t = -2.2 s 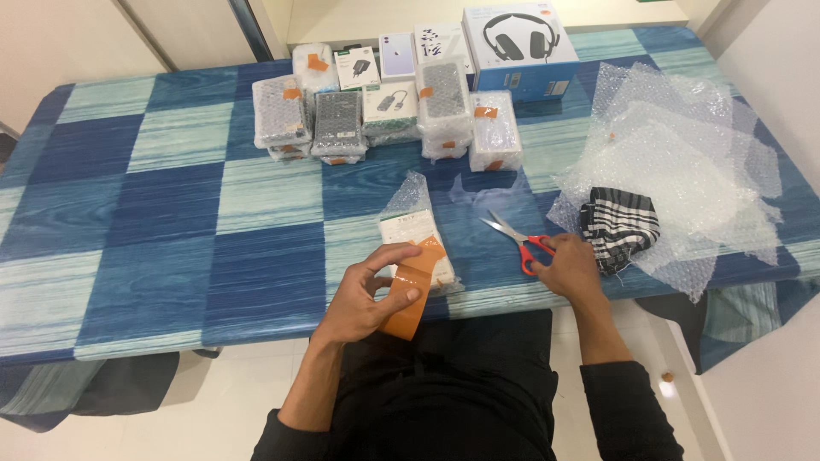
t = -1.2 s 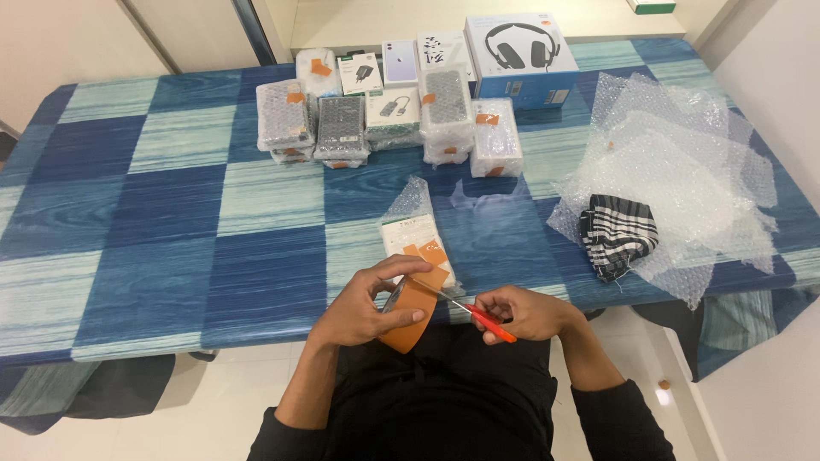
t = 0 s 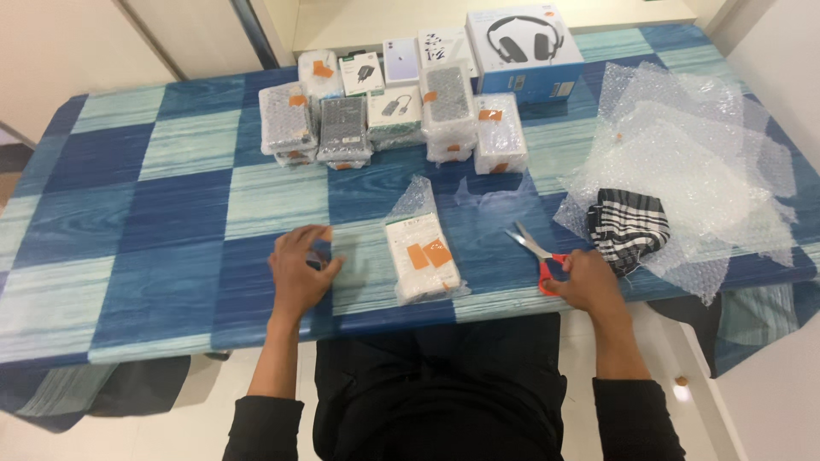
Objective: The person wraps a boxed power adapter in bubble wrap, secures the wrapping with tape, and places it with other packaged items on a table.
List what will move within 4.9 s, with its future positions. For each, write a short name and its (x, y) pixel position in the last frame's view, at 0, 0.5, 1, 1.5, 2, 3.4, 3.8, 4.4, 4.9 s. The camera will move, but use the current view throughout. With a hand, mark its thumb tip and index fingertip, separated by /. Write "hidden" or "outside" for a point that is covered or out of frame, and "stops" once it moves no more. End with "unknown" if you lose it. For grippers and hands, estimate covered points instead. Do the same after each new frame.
bubble-wrapped power adapter box: (422, 255) (422, 255) (422, 255) (424, 243) (430, 241) (439, 240) stops
cut piece of brown tape: (324, 234) (410, 258) (466, 251) (472, 207) (505, 203) (445, 281) (472, 246) (448, 228) (447, 226)
left hand: (342, 260)/(327, 229) (396, 280)/(408, 235) (411, 273)/(408, 241) (428, 252)/(394, 219) (428, 256)/(398, 197) (451, 244)/(440, 230) (445, 225)/(444, 211) (434, 219)/(439, 204) (433, 223)/(440, 222)
right hand: (543, 286)/(568, 276) (467, 287)/(458, 267) (474, 257)/(477, 257) (473, 214)/(444, 217) (510, 209)/(451, 210) (451, 290)/(463, 272) (475, 250)/(481, 247) (456, 233)/(453, 229) (456, 230)/(451, 226)

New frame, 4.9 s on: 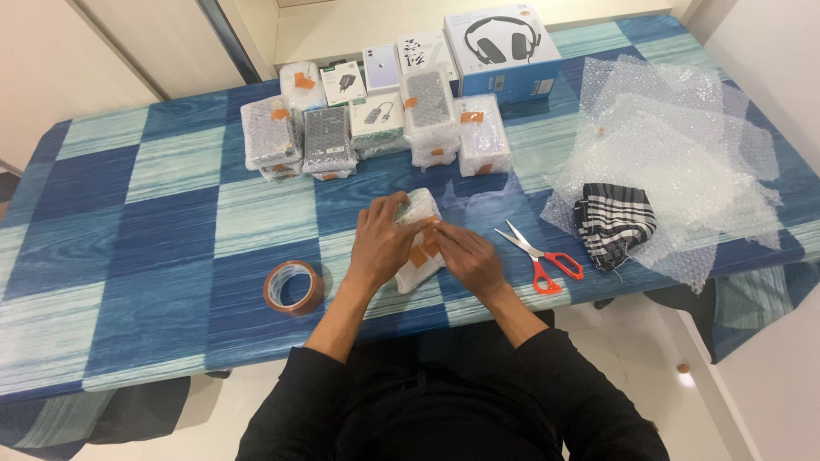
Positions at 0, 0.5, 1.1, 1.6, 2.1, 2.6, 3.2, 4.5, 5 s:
bubble-wrapped power adapter box: (418, 241) (417, 241) (414, 256) (393, 255) (434, 260) (435, 257) (398, 257) (429, 264) (435, 271)
cut piece of brown tape: (430, 230) (427, 228) (419, 238) (370, 253) (412, 276) (414, 280) hidden hidden hidden
left hand: (417, 228)/(424, 227) (426, 232)/(424, 228) (410, 244)/(384, 198) (367, 262)/(352, 255) (417, 286)/(406, 261) (411, 284)/(381, 255) (431, 292)/(382, 251) (409, 309)/(404, 270) (414, 314)/(409, 274)
right hand: (440, 234)/(435, 230) (445, 255)/(428, 236) (416, 227)/(415, 225) (470, 246)/(492, 223) (448, 274)/(448, 246) (448, 270)/(452, 242) (426, 288)/(417, 257) (453, 292)/(459, 247) (450, 278)/(442, 247)

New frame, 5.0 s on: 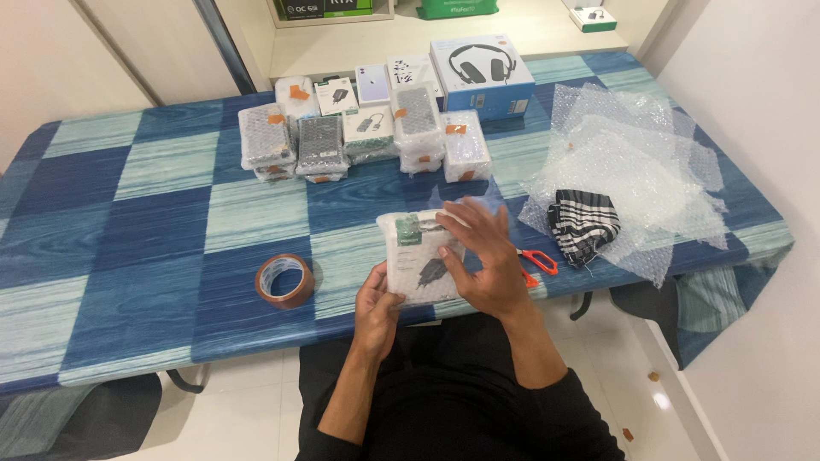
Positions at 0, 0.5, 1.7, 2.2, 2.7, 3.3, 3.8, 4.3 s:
bubble-wrapped power adapter box: (424, 257) (429, 250) (351, 272) (390, 239) (405, 244) (396, 232) (370, 168) (309, 79)
left hand: (404, 297)/(400, 260) (407, 286)/(410, 263) (366, 279)/(389, 280) (381, 276)/(379, 261) (399, 278)/(379, 252) (376, 265)/(360, 243) (349, 189)/(345, 179) (297, 97)/(285, 96)
right hand: (440, 249)/(434, 219) (490, 216)/(474, 189) (446, 263)/(425, 260) (467, 243)/(451, 233) (456, 247)/(441, 235) (462, 236)/(444, 228) (427, 207)/(434, 201) (406, 212)/(414, 205)

